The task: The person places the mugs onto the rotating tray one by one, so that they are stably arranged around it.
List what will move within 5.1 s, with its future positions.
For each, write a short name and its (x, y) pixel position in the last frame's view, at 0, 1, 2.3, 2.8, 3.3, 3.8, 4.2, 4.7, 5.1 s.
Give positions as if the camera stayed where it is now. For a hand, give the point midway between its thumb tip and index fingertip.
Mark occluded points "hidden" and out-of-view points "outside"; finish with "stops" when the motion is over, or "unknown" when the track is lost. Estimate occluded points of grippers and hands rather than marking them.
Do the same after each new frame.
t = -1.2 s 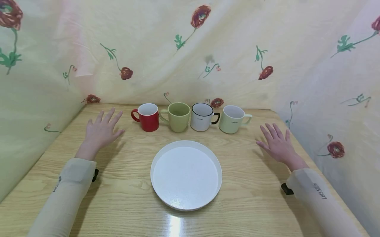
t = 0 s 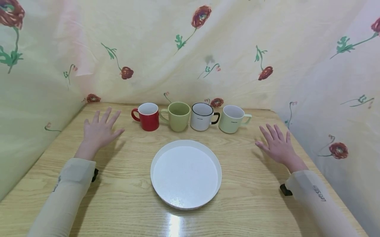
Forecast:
right hand: (265, 134) (259, 136) (234, 152) (226, 162) (223, 165) stops

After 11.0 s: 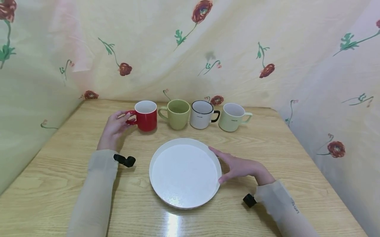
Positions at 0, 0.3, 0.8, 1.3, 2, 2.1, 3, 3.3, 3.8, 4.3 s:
red mug with white interior: (146, 116) (147, 114) (150, 112) (152, 111) (161, 113) (161, 114) (171, 118) (172, 119) (178, 123) (182, 128)
left hand: (136, 113) (137, 111) (139, 108) (142, 107) (150, 107) (151, 107) (159, 112) (161, 113) (165, 119) (169, 122)

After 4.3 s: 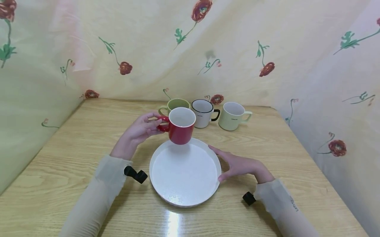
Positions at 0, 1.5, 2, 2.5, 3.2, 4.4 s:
red mug with white interior: (181, 126) (184, 132) (186, 133) (187, 136) (189, 140) (186, 143)
left hand: (168, 120) (171, 127) (173, 128) (174, 131) (177, 134) (175, 140)

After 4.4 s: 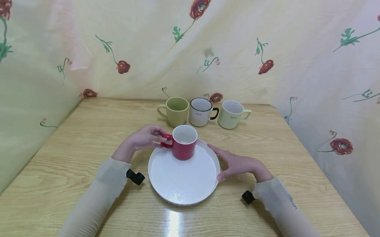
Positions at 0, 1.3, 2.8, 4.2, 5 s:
red mug with white interior: (184, 142) (185, 143) (186, 143) (196, 143) (196, 143)
left hand: (173, 139) (174, 135) (174, 137) (166, 110) (161, 107)

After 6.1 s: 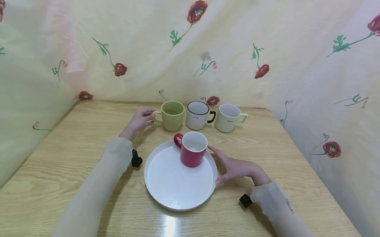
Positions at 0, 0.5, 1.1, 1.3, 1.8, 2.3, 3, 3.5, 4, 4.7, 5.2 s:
olive green mug: (173, 116) (172, 116) (172, 116) (172, 116) (172, 115) (170, 115) (168, 114) (168, 115) (169, 118) (169, 120) (167, 122)
left hand: (162, 113) (164, 114) (163, 116) (163, 115) (161, 114) (160, 114) (157, 114) (157, 115) (157, 116) (156, 118) (153, 121)

